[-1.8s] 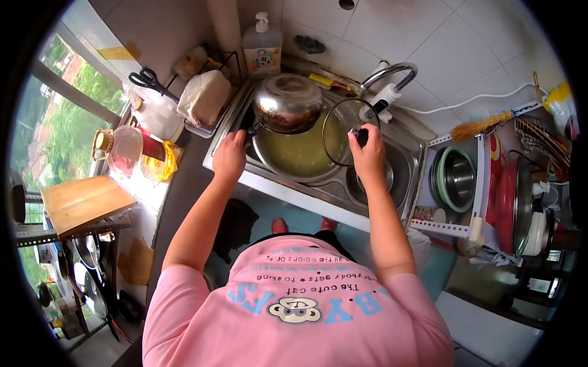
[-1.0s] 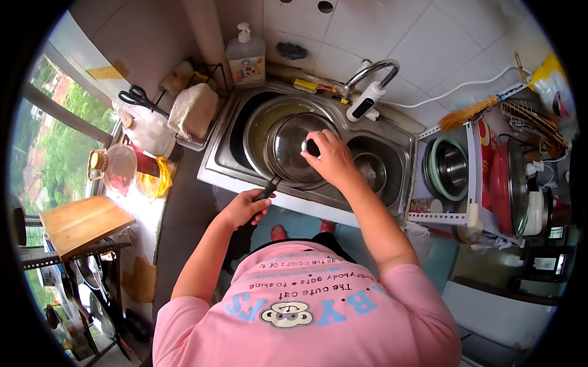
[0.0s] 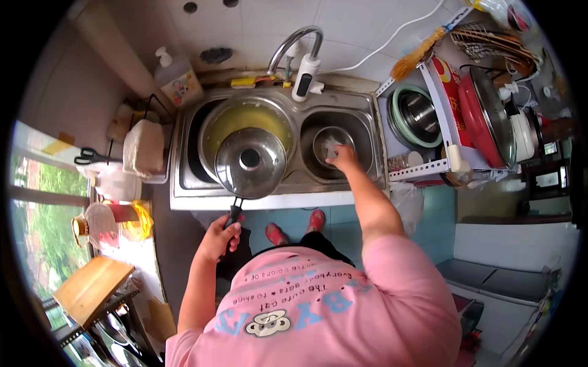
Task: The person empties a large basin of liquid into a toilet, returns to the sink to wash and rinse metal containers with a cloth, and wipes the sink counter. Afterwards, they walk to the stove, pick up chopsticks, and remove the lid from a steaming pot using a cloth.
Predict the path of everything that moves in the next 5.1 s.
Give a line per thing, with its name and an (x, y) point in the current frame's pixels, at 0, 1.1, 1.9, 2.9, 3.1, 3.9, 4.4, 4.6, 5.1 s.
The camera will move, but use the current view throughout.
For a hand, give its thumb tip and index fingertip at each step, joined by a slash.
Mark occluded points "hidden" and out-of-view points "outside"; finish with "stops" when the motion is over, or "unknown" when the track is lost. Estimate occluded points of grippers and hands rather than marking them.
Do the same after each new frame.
small steel saucepan with black handle: (250, 165) (412, 226) (429, 192) (402, 160) (393, 160) hidden hidden hidden hidden
glass lid with black knob: (250, 161) (412, 224) (429, 191) hidden hidden hidden hidden hidden hidden
left hand: (238, 226)/(242, 223) (390, 265)/(383, 261) (417, 216)/(414, 214) (395, 174)/(393, 175) (383, 168)/(379, 165) (443, 234)/(444, 227) (402, 250)/(402, 245) (359, 256)/(360, 250) (310, 221)/(315, 217)
right hand: (328, 159)/(336, 148) (437, 249)/(435, 245) (446, 254)/(445, 254) (428, 205)/(429, 201) (425, 199)/(426, 195) (455, 237)/(455, 233) (430, 246)/(429, 242) (393, 242)/(393, 236) (349, 168)/(344, 156)

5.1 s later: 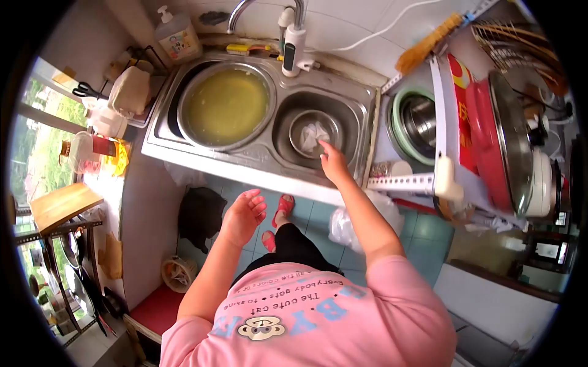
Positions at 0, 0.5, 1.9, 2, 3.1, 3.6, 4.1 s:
white cloth: (312, 135) (319, 147) (302, 151) (304, 149) (329, 126) (319, 143) (332, 110)
left hand: (247, 195)/(256, 193) (267, 161)/(273, 160) (290, 122)/(293, 133) (289, 119)/(293, 131) (301, 126)/(303, 127) (295, 138)/(289, 135) (292, 112)/(293, 117)
right hand: (324, 158)/(322, 144) (313, 151)/(317, 148) (304, 152)/(308, 153) (307, 147)/(313, 148) (356, 109)/(351, 109) (310, 148)/(309, 145) (346, 99)/(346, 103)

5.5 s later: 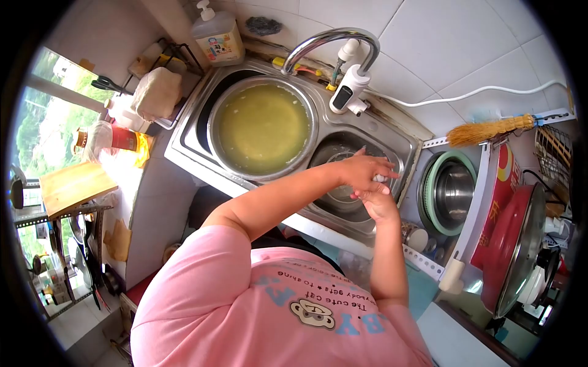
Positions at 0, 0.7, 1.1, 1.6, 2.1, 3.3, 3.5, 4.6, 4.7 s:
white cloth: (379, 179) hidden hidden hidden (357, 164) (380, 170) (370, 169) (304, 119) (287, 106)
left hand: (384, 194)/(395, 177) (386, 165)/(380, 174) (375, 155)/(370, 169) unknown
right hand: (359, 192)/(362, 171) (357, 169)/(359, 166) (347, 175)/(348, 170) (344, 176)/(345, 170) (343, 173)/(357, 159) (404, 169)/(393, 163) (410, 163)/(393, 155) (355, 140)/(380, 133) (347, 137)/(371, 132)

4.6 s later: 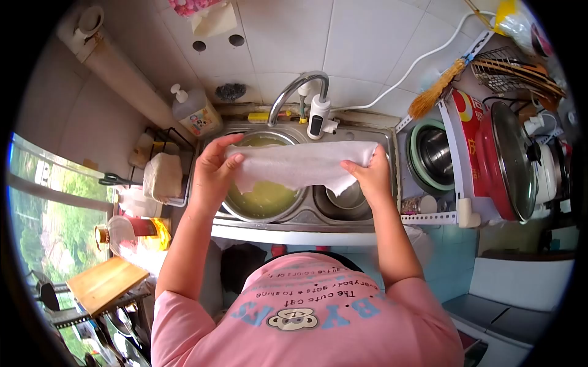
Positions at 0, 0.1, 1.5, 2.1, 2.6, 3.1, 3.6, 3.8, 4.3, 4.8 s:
white cloth: (299, 163) (279, 159) (309, 83) stops
large steel basin: (262, 182) (262, 182) (262, 182) (267, 178) (266, 177) (260, 184) (331, 261) (371, 297) (427, 320) (476, 308)
left hand: (242, 153)/(239, 133) (229, 143)/(228, 126) (256, 149)/(256, 136) (223, 167)/(223, 170) (221, 164)/(226, 168) (204, 168)/(212, 172) (265, 225)/(272, 222) (320, 258)/(324, 254) (424, 277)/(419, 276) (486, 267)/(479, 271)
right hand: (343, 162)/(359, 147) (336, 163)/(352, 150) (290, 179)/(292, 166) (313, 190)/(320, 193) (316, 185)/(315, 192) (323, 193)/(318, 201) (399, 276)/(391, 274) (423, 312)/(417, 308) (439, 344)/(435, 340) (468, 339)/(466, 336)

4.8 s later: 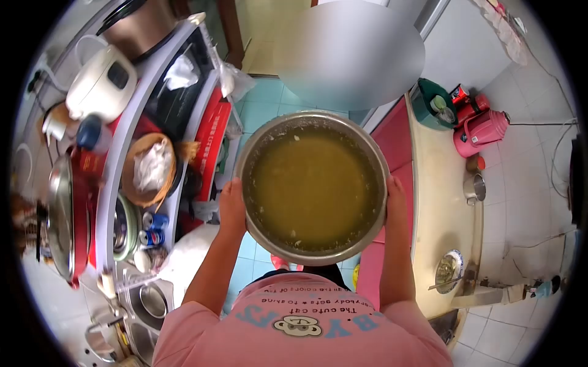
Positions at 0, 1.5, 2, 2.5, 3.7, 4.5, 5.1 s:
large steel basin: (312, 187) (243, 37) (255, 29) outside outside outside outside
left hand: (235, 177)/(246, 182) (202, 41)/(206, 47) (215, 29)/(221, 32) outside/(236, 2) outside outside outside/(175, 1)
right hand: (392, 174)/(383, 179) (282, 20)/(280, 24) (298, 16)/(296, 20) outside outside outside outside

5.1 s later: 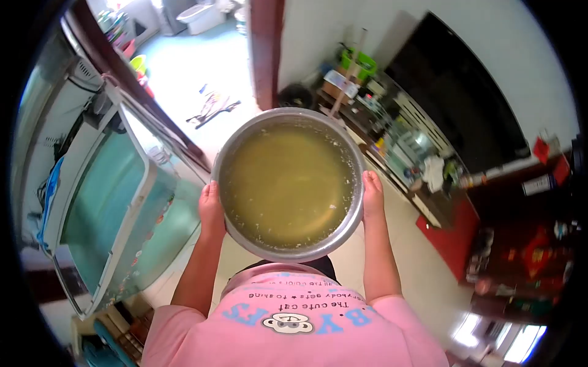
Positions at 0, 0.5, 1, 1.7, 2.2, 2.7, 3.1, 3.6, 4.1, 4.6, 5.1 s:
large steel basin: (288, 184) (264, 108) (221, 82) (199, 75) (205, 72) (189, 29) (183, 10) (190, 1) (200, 0) (213, 4) (219, 7)
left hand: (211, 183)/(222, 182) (203, 143)/(212, 141) (173, 121)/(181, 119) (145, 126)/(153, 125) (152, 125)/(159, 124) (146, 61)/(153, 61) (152, 27)/(155, 30) (165, 14)/(167, 17) (179, 8)/(180, 11) (195, 15)/(195, 18) (203, 17)/(202, 20)
right hand: (366, 171)/(362, 177) (314, 69)/(315, 75) (262, 44)/(261, 49) (235, 34)/(236, 38) (238, 31)/(239, 36) (218, 3)/(219, 6) outside outside outside outside outside

